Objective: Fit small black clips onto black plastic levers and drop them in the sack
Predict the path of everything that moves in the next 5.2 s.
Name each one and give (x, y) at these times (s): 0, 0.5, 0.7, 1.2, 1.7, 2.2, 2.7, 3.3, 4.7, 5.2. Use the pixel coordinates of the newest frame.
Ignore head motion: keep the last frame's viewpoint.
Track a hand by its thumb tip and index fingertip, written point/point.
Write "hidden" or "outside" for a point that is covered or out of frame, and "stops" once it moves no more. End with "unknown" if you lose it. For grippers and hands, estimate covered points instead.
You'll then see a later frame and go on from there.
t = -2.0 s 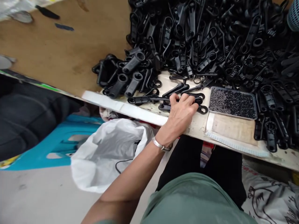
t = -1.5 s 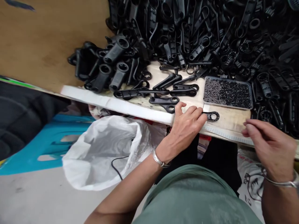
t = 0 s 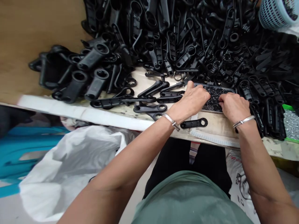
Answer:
small black clip: hidden hidden hidden hidden hidden (211, 110) (211, 112) (208, 110) (210, 115) (208, 116)
left hand: (201, 97)/(201, 106) (199, 96)/(203, 102) (203, 98)/(202, 104) (206, 101)/(207, 108) (206, 100)/(209, 102) (214, 112)/(206, 106) (210, 114)/(206, 108) (207, 113)/(207, 112) (212, 119)/(205, 112) (206, 119)/(207, 118)
right hand: (222, 103)/(220, 103) (223, 102)/(220, 100) (225, 105)/(222, 103) (223, 109)/(221, 108) (217, 109)/(218, 105) (214, 112)/(214, 108) (213, 113)/(214, 109) (209, 111)/(212, 108) (211, 118)/(212, 116) (210, 119)/(205, 119)

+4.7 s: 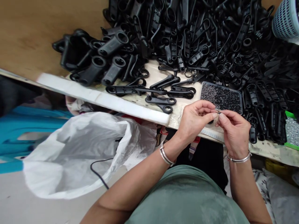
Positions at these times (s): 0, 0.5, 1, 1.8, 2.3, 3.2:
black plastic lever: (209, 122) (209, 122) (203, 121) (203, 121) (203, 121) (207, 122)
small black clip: (219, 112) (216, 113) (214, 122) hidden hidden hidden
left hand: (221, 115)/(214, 108) (214, 116)/(216, 114) (196, 123)/(201, 121) (197, 123)/(201, 122) (197, 123)/(201, 121) (200, 128)/(204, 126)
right hand: (219, 115)/(219, 113) (217, 116)/(213, 115) (217, 123)/(215, 124) (209, 123)/(208, 127) (212, 122)/(210, 127) (211, 124)/(217, 113)

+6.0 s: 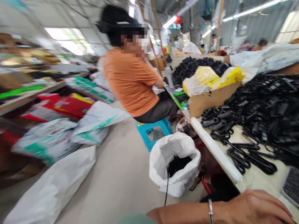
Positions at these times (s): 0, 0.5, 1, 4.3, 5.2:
left hand: (283, 223)/outside outside (274, 198)/(288, 202) unknown

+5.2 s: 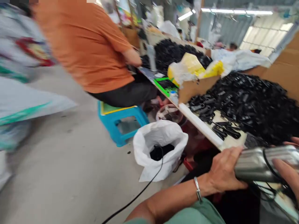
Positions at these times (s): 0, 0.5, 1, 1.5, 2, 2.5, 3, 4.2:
steel thermos bottle: (255, 165) (248, 175) (234, 174) (226, 161) (227, 164) (232, 175) (233, 186) (228, 179)
steel thermos cup lid: hidden (281, 168) outside (270, 171) (262, 166) (263, 167) stops
steel thermos screw stopper: hidden hidden (257, 175) (237, 153) (243, 157) (263, 174) (274, 192) (281, 195)
left hand: (250, 188)/(245, 148) (238, 192)/(241, 157) (232, 193)/(234, 158) (227, 178)/(223, 149) (228, 180)/(223, 151) (230, 189)/(230, 160) (228, 198)/(233, 171) (231, 192)/(232, 168)

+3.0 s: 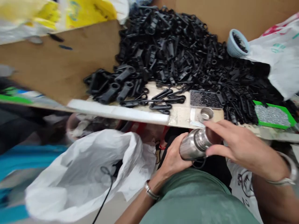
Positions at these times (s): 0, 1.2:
steel thermos bottle: (192, 146) (185, 145)
right hand: (207, 149)/(202, 124) (213, 149)/(212, 131)

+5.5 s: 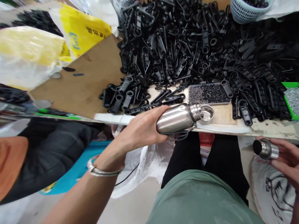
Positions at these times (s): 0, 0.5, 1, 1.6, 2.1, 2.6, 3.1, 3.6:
steel thermos bottle: (178, 119) (186, 129) (215, 154) (224, 149) (219, 157) (221, 152) (229, 161) (252, 175)
steel thermos screw stopper: (266, 149) (282, 142) (274, 146) (257, 155) (262, 181) (282, 172) (295, 189) outside
left hand: (165, 134)/(172, 111) (188, 151)/(180, 113) (212, 171)/(206, 136) (224, 167)/(218, 135) (221, 174)/(224, 139) (226, 167)/(220, 136) (230, 173)/(232, 142) (248, 190)/(256, 157)
right hand: (269, 162)/(271, 141) (286, 157)/(286, 129) unknown

